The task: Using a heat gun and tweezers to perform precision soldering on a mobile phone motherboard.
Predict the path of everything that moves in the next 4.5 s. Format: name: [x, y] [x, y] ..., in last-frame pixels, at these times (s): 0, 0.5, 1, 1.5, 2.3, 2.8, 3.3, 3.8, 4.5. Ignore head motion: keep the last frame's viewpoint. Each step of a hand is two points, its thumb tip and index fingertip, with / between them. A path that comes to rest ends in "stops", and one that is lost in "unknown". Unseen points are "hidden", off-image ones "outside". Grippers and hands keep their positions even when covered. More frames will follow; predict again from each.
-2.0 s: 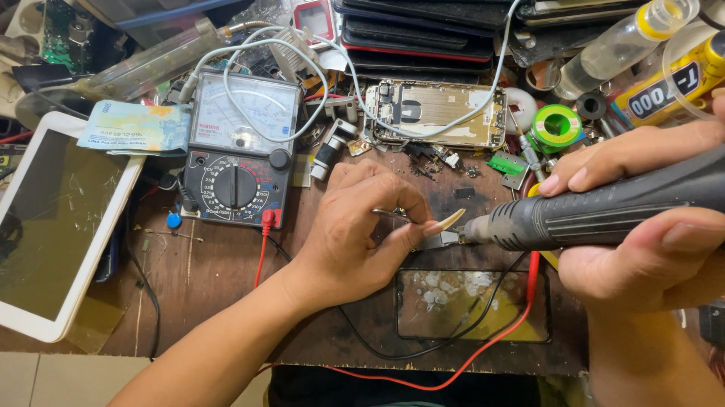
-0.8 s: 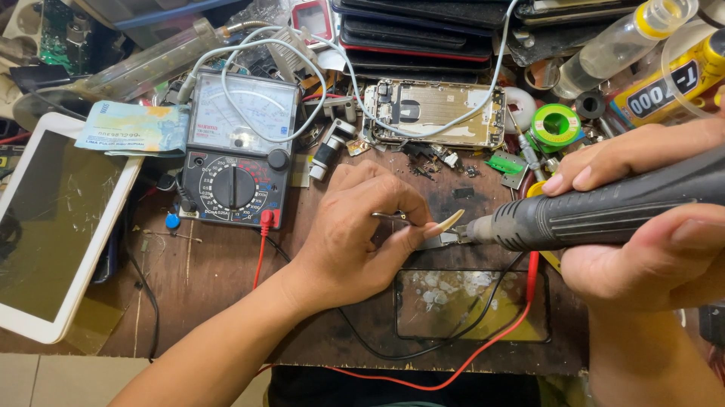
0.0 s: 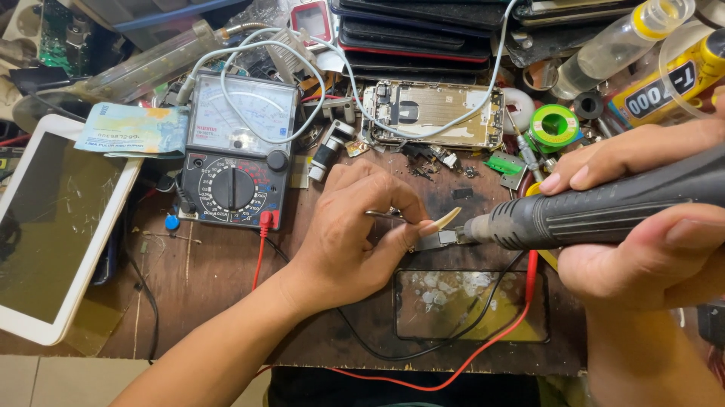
black hot air gun: [612, 209] [618, 206] [642, 199] [657, 198] [652, 199] [651, 199] [655, 198] [678, 192] [676, 192]
left hand: [429, 222]/[411, 223] [423, 211]/[402, 212] [427, 217]/[409, 218] [431, 222]/[413, 223] [432, 225]/[415, 223] [434, 224]/[415, 225] [431, 223]/[416, 224] [424, 215]/[407, 212] [425, 210]/[402, 207]
right hand: [696, 216]/[611, 200] [693, 209]/[604, 167] [673, 203]/[631, 172] [686, 198]/[613, 175] [689, 203]/[642, 171] [685, 206]/[633, 178] [693, 204]/[630, 177] [692, 196]/[659, 148] [689, 194]/[658, 150]

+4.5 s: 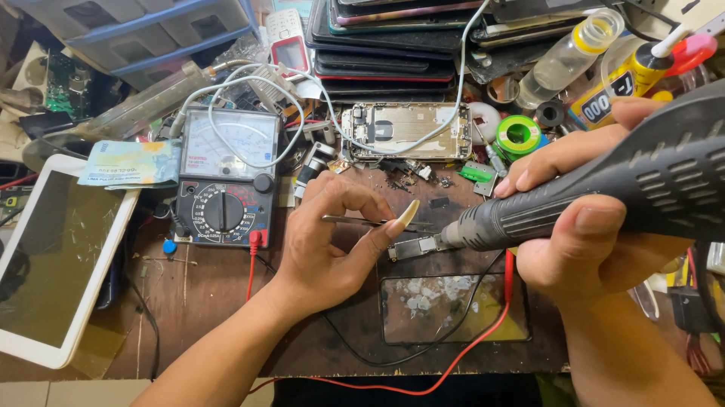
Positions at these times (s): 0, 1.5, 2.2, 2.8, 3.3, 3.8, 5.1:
black hot air gun: [597, 192] [587, 195] [582, 194] [579, 194] [566, 199] [547, 211] [538, 211]
left hand: [397, 220]/[375, 219] [403, 229]/[385, 230] stops
right hand: [598, 194]/[586, 155] [595, 191]/[566, 160] [588, 189]/[547, 179] [589, 193]/[547, 182] [597, 203]/[550, 205] [595, 202]/[541, 188] [593, 217]/[565, 200]

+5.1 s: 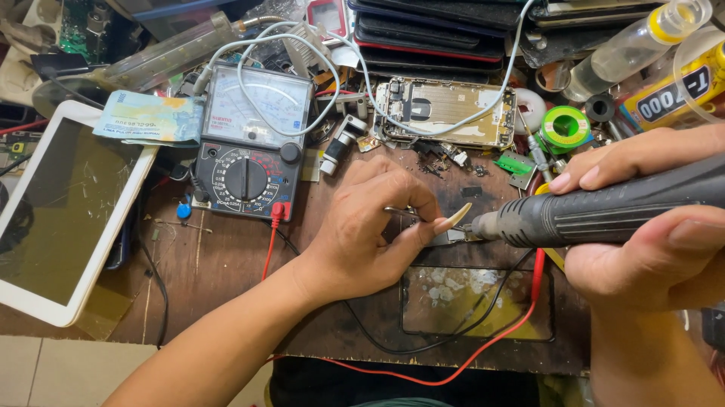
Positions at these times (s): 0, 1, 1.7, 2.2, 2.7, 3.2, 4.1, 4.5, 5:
left hand: [445, 218]/[427, 219] [437, 211]/[418, 213] [439, 211]/[422, 214] [442, 212]/[423, 215] [446, 217]/[425, 218] [445, 216]/[426, 219] [437, 205]/[416, 207] [433, 197]/[411, 198] [435, 199]/[413, 200]
right hand: [693, 220]/[643, 200] [693, 213]/[647, 193] [689, 210]/[636, 190] [697, 200]/[634, 186] [694, 201]/[650, 185] [698, 202]/[632, 193] [689, 215]/[603, 203] [687, 220]/[617, 200] [678, 204]/[594, 189]

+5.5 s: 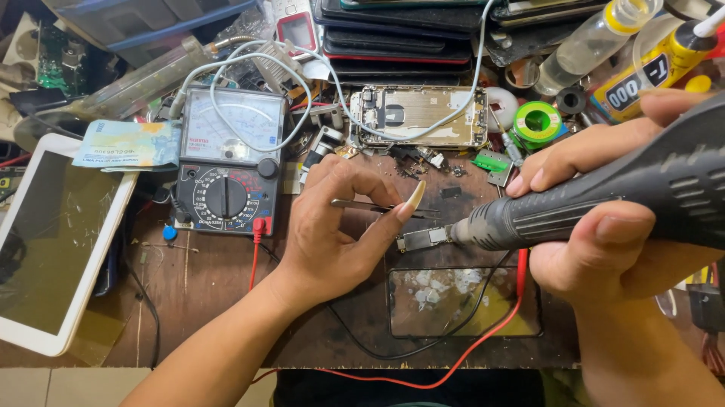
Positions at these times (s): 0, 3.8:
right hand: [618, 199]/[593, 173] outside

